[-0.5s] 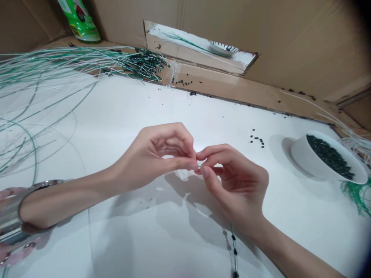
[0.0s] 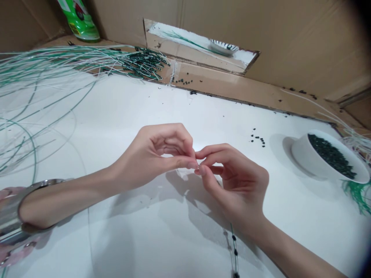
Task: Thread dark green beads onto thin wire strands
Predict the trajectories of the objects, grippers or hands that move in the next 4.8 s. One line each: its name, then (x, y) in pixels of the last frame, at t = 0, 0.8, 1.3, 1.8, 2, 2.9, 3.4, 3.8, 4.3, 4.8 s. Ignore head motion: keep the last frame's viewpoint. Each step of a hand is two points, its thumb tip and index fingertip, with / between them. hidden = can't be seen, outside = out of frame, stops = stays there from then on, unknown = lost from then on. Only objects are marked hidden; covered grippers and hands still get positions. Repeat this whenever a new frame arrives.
green and white wire strands with threaded beads: (236, 252) (235, 250) (234, 249) (231, 246) (231, 245) (231, 247) (237, 252) hidden hidden hidden
dark green bead: hidden (198, 160) (197, 159) (197, 159) (196, 158) (194, 157) (194, 145) hidden hidden hidden
left hand: (198, 164)/(193, 160) (194, 160)/(200, 160) (196, 163)/(203, 165) (197, 161)/(200, 162) (196, 159)/(200, 161) (193, 158)/(196, 162) (195, 146)/(195, 147) unknown
right hand: (199, 170)/(200, 173) (202, 166)/(204, 169) (199, 167)/(199, 168) (201, 164)/(198, 167) (202, 162)/(199, 166) (201, 163)/(200, 170) (222, 133)/(219, 139) unknown

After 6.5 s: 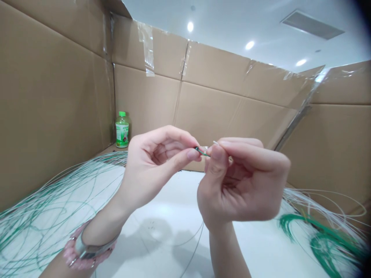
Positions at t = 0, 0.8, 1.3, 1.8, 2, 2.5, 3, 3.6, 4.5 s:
green and white wire strands with threaded beads: (201, 234) (209, 227) (202, 238) (202, 238) (202, 237) (200, 238) (202, 225) (201, 222) (223, 201)
left hand: (199, 152)/(199, 147) (190, 146)/(196, 144) (191, 147)/(195, 143) (190, 147)/(195, 147) (192, 147)/(196, 146) (192, 147)/(197, 148) (187, 147)/(194, 148) (187, 148)/(197, 145) (196, 151)/(201, 144)
right hand: (213, 146)/(214, 147) (205, 144)/(203, 150) (200, 148)/(196, 156) (201, 147)/(195, 155) (202, 148)/(195, 156) (203, 148)/(195, 156) (203, 145)/(195, 158) (197, 147)/(199, 147) (204, 143)/(202, 151)

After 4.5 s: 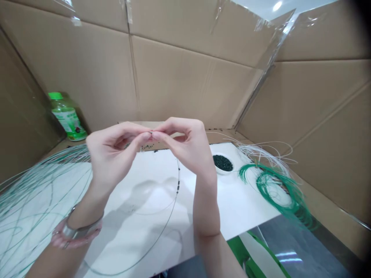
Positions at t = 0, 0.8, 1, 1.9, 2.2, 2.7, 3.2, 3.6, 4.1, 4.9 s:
green and white wire strands with threaded beads: (178, 188) (196, 198) (209, 200) (251, 183) (231, 193) (168, 240) hidden (150, 171) (149, 170) (138, 215)
dark green bead: (151, 135) (175, 144) (198, 142) hidden hidden hidden hidden hidden hidden hidden
dark green bead: hidden hidden hidden hidden (183, 152) (145, 143) (82, 159) (119, 151) (117, 151) (117, 147)
left hand: (151, 138)/(151, 132) (176, 147)/(172, 142) (196, 146)/(192, 135) unknown
right hand: (151, 132)/(153, 140) (179, 141)/(181, 152) (200, 140)/(200, 148) (248, 120)/(250, 122) (222, 129)/(223, 131) (161, 159)/(153, 161) (106, 169)/(82, 170) (132, 162)/(116, 160) (131, 160)/(114, 162) (127, 152)/(112, 156)

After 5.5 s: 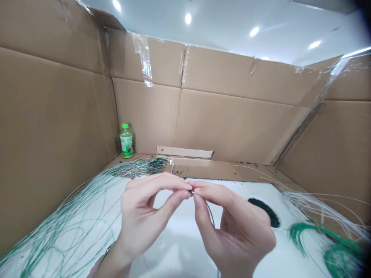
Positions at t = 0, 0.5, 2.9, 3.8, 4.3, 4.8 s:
green and white wire strands with threaded beads: (213, 224) outside (263, 267) (198, 250) stops
dark green bead: hidden hidden (213, 173) (204, 177) stops
left hand: (184, 190)/(191, 193) (184, 191)/(193, 191) (218, 171)/(215, 173) (202, 175)/(204, 174) (202, 175)/(204, 177) (204, 177)/(205, 178)
right hand: (196, 196)/(193, 198) (196, 194)/(196, 194) (249, 179)/(252, 183) (213, 184)/(200, 182) (210, 182)/(204, 183) (209, 181)/(204, 184)

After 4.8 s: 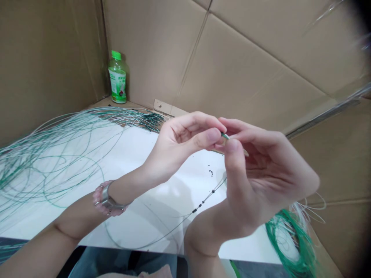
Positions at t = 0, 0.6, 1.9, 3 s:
dark green bead: (223, 134) (223, 136) (218, 129) (214, 128)
left hand: (226, 131)/(223, 135) (224, 135)/(228, 135) (220, 128)/(223, 127) (214, 128)/(215, 129)
right hand: (227, 140)/(223, 141) (222, 142)/(225, 139) (227, 133)/(227, 134) (218, 135)/(224, 130)

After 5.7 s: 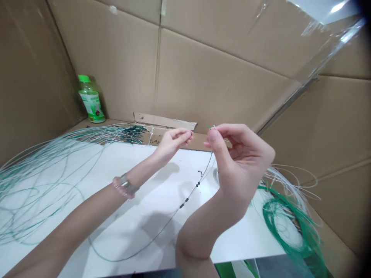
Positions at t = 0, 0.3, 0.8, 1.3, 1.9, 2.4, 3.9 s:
green and white wire strands with threaded beads: (183, 205) (157, 217) (125, 219) (126, 217) (126, 218) (131, 219) (125, 214)
dark green bead: (192, 133) (146, 135) (140, 133) (144, 135) (146, 135) (151, 139) (147, 131)
left hand: (197, 132)/(194, 137) (143, 126)/(151, 133) (141, 125)/(146, 132) (141, 130)/(149, 134) (144, 129)/(149, 133) (150, 136)/(153, 138) (148, 133)/(151, 128)
right hand: (211, 131)/(210, 134) (177, 140)/(173, 142) (151, 148)/(145, 152) (154, 150)/(143, 152) (155, 150)/(143, 150) (157, 151)/(147, 152) (158, 137)/(141, 138)

